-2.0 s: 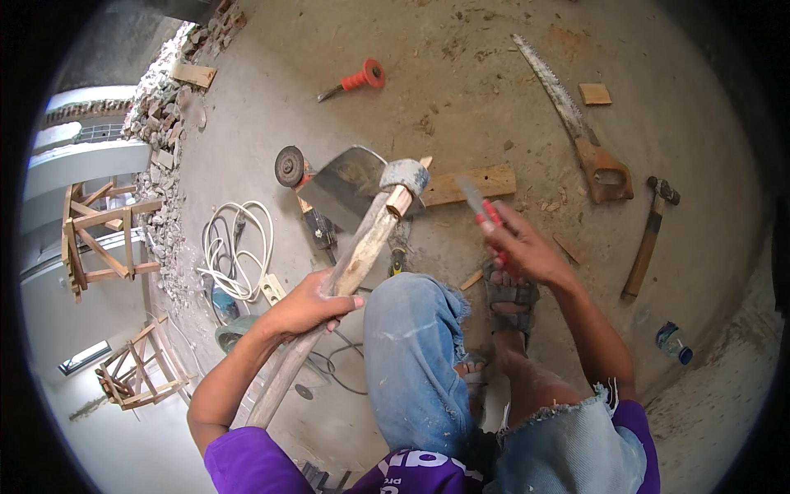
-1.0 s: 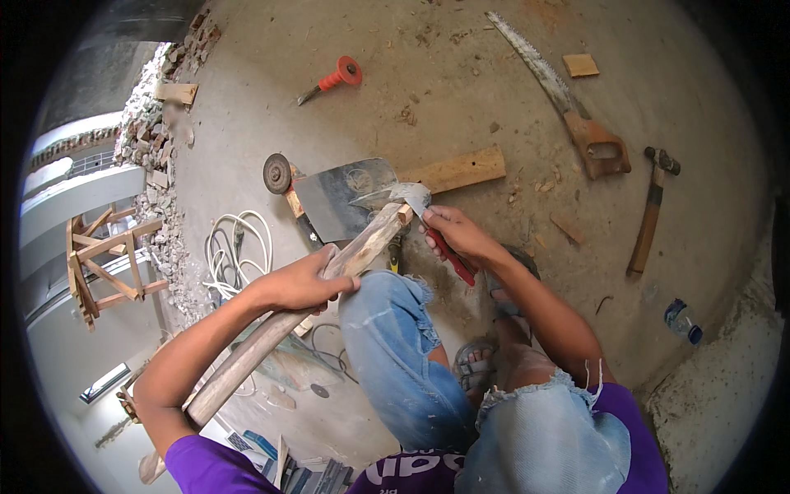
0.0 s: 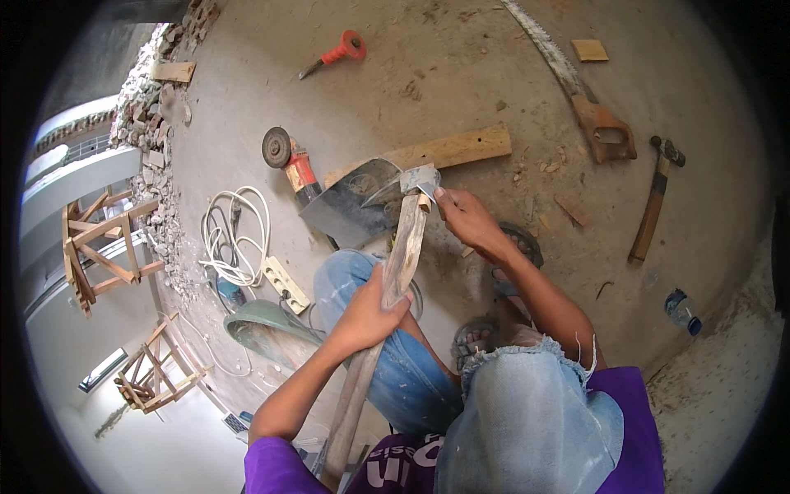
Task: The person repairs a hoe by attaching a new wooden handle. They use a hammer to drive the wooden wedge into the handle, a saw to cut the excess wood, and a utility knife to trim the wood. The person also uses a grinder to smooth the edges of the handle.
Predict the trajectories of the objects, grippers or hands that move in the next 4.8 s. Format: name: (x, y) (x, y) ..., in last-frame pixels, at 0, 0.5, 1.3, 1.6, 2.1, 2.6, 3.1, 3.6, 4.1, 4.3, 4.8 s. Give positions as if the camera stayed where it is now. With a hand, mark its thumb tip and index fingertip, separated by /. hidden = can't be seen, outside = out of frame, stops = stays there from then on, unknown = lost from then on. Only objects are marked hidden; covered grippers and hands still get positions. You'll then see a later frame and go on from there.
red utility knife: (442, 204) (459, 227) (435, 233) (431, 223) (440, 198) (442, 207) (436, 206) (436, 204) (445, 195) (446, 201) (468, 238)
right hand: (437, 191)/(448, 216) (446, 218)/(458, 243) (440, 214)/(447, 234) (435, 214)/(448, 237) (445, 185)/(452, 215) (445, 201)/(454, 222) (442, 200)/(448, 222) (443, 199)/(452, 216) (447, 185)/(462, 205) (451, 196)/(463, 215) (478, 228)/(488, 248)

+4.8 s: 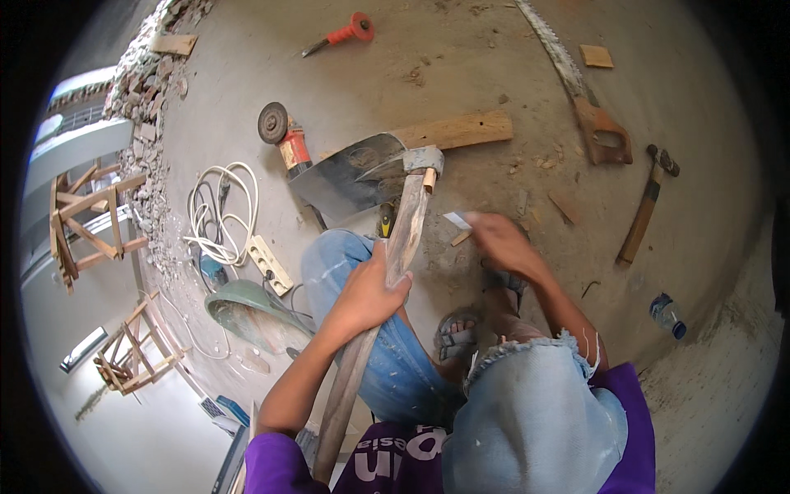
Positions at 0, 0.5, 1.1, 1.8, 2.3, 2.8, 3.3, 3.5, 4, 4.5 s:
hoe with wooden handle: (406, 235) (403, 228) (335, 171) (376, 200) (293, 236) (339, 229) (346, 227) (352, 227) (360, 221) (367, 215)
red utility knife: (464, 224) (588, 228) (581, 240) (574, 254) stops
thin wooden wedge: (564, 206) (564, 206) (564, 206) (564, 206) (558, 162) (438, 208) (323, 274) (324, 273) (330, 271) (359, 238)
left hand: (411, 277)/(387, 249) (412, 281)/(392, 244) (310, 218)/(359, 225) (391, 229)/(395, 240) (301, 270)/(321, 274) (378, 277)/(360, 254) (379, 284)/(357, 244) (382, 283)/(357, 245) (388, 276)/(359, 242) (393, 270)/(364, 243)
right hand: (472, 217)/(480, 238) (578, 225)/(585, 214) (555, 201)/(560, 191) (592, 68)/(587, 42) (561, 167)/(560, 154) (472, 207)/(471, 178) (373, 252)/(371, 213) (375, 251)/(374, 212) (385, 245)/(387, 204) (419, 220)/(410, 199)

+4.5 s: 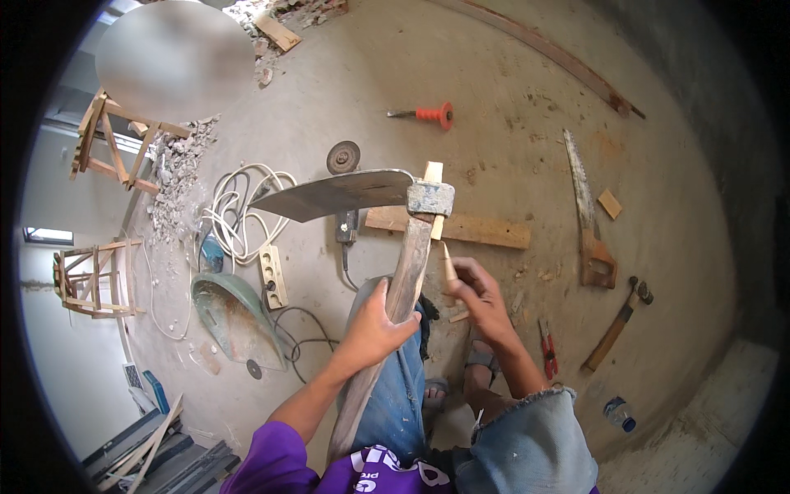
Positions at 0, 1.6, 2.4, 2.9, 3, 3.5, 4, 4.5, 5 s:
hoe with wooden handle: (410, 266) (410, 274) (369, 267) (370, 272) (373, 270) (412, 269) (430, 273) (344, 260) (329, 346)
thin wooden wedge: (449, 267) (436, 277) (372, 284) (370, 257) (374, 255) (403, 288) (454, 266) (540, 289) (552, 297)
left hand: (416, 315)/(396, 287) (430, 322)/(395, 290) (358, 326)/(369, 309) (349, 257)/(383, 282) (354, 255)/(388, 279) (418, 303)/(402, 287) (439, 318)/(435, 274) (354, 298)/(323, 245) (342, 367)/(324, 339)
right hand: (450, 284)/(446, 267) (438, 269)/(459, 249) (360, 271)/(362, 257) (408, 244)/(389, 264) (408, 246)/(393, 261) (405, 260)/(404, 253) (474, 255)/(450, 250) (537, 285)/(542, 280) (552, 300)/(562, 281)

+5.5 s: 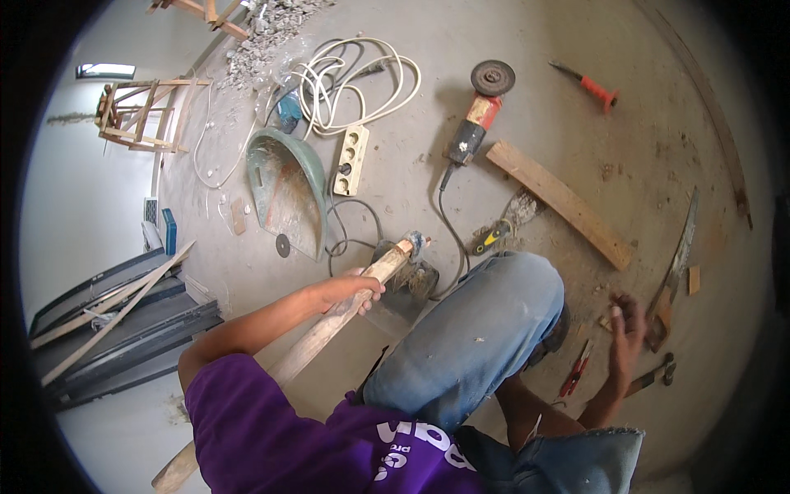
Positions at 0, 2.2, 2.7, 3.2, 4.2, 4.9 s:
hoe with wooden handle: (370, 282) (363, 288) (365, 290) (367, 278) (463, 193) (521, 190)
hand saw with wooden handle: (670, 282) (670, 282) (670, 282) (670, 282) (670, 282) (672, 325)
left hand: (384, 289)/(382, 284) (389, 243)/(400, 269) (395, 259)/(397, 269) (384, 244)/(387, 264) (499, 182)/(500, 170) (559, 207)/(570, 178)
right hand: (614, 310)/(619, 295) (715, 428)/(732, 356) (633, 362)/(612, 342) (606, 349)/(594, 342) (616, 372)/(634, 365) (622, 383)/(634, 379)

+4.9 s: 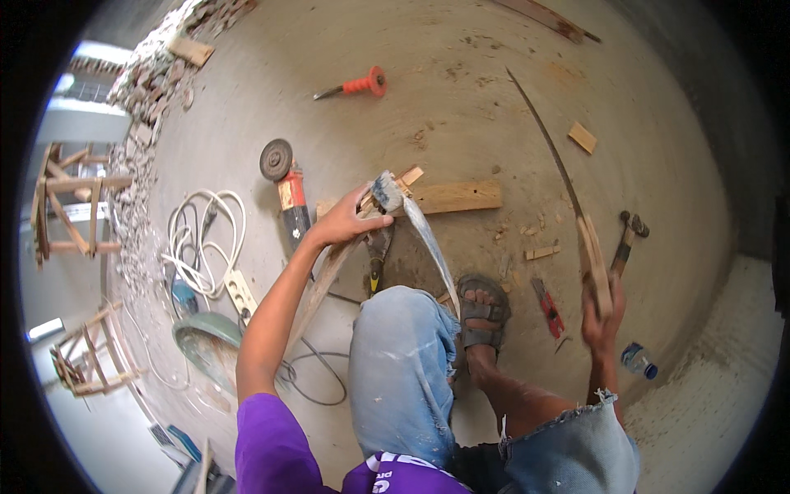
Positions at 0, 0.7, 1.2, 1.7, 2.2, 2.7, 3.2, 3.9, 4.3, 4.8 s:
hoe with wooden handle: (352, 235) (394, 218) (399, 218) (395, 216) (396, 215) (392, 212) (394, 227) (403, 236) (410, 238) (421, 238)
hand saw with wooden handle: (578, 210) (440, 239) (443, 253) (464, 275) (471, 277) (455, 265) (436, 249) (439, 239) (464, 260) (472, 255)
left hand: (390, 219)/(385, 183) (402, 211)/(375, 176) (402, 209)/(374, 176) (395, 206)/(375, 184) (401, 205)/(376, 175) (400, 206)/(371, 175) (372, 192)/(360, 171) (387, 202)/(380, 190) stops
right hand: (586, 293)/(595, 279) (499, 305)/(494, 269) (502, 324)/(494, 279) (518, 358)/(517, 320) (522, 352)/(520, 318) (505, 332)/(501, 296) (491, 324)/(485, 280) (504, 306)/(496, 270) (534, 324)/(529, 293) (537, 311)/(538, 291)

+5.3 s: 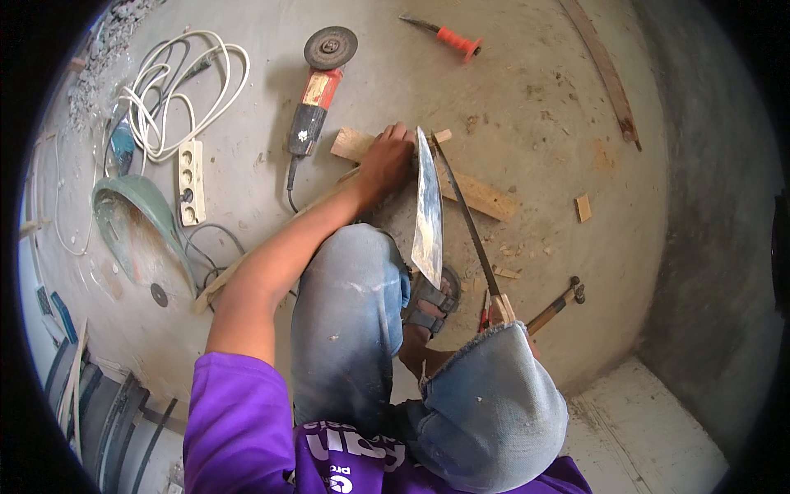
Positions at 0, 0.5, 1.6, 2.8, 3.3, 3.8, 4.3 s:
hand saw with wooden handle: (484, 262) (481, 259) (452, 178) (478, 254) (491, 263) (525, 250) (492, 257)
right hand: (495, 320)/(501, 297) (501, 321)/(503, 305) (465, 249)/(479, 216) (504, 337)/(511, 303) (516, 335)/(524, 310) (541, 339)/(554, 306) (515, 324)/(522, 293)

